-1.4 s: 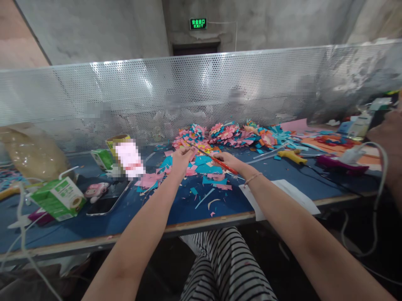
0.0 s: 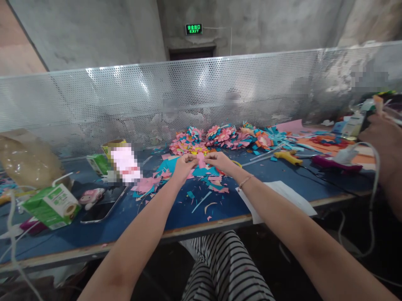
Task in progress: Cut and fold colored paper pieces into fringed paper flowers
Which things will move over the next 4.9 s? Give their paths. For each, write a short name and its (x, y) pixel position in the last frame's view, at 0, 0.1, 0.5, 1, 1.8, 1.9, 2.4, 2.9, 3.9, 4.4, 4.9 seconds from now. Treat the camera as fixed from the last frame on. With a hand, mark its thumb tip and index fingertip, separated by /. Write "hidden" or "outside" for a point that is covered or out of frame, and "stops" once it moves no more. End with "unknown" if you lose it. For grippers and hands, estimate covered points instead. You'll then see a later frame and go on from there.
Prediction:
left hand: (200, 159)/(197, 159) (201, 160)/(198, 160) (199, 161)/(201, 161) (199, 162)/(200, 160) (204, 161)/(200, 158) (203, 159)/(200, 156) (202, 157)/(201, 153) (205, 159)/(203, 152) (202, 156)/(202, 152) (199, 155)/(199, 153) (198, 155)/(198, 154)
right hand: (203, 162)/(204, 163) (203, 162)/(205, 163) (201, 162)/(205, 165) (202, 161)/(207, 160) (209, 158)/(204, 156) (208, 158)/(204, 156) (207, 156)/(203, 155) (206, 156)/(204, 154) (205, 156)/(203, 156) (204, 156)/(203, 151) (203, 155)/(204, 152)

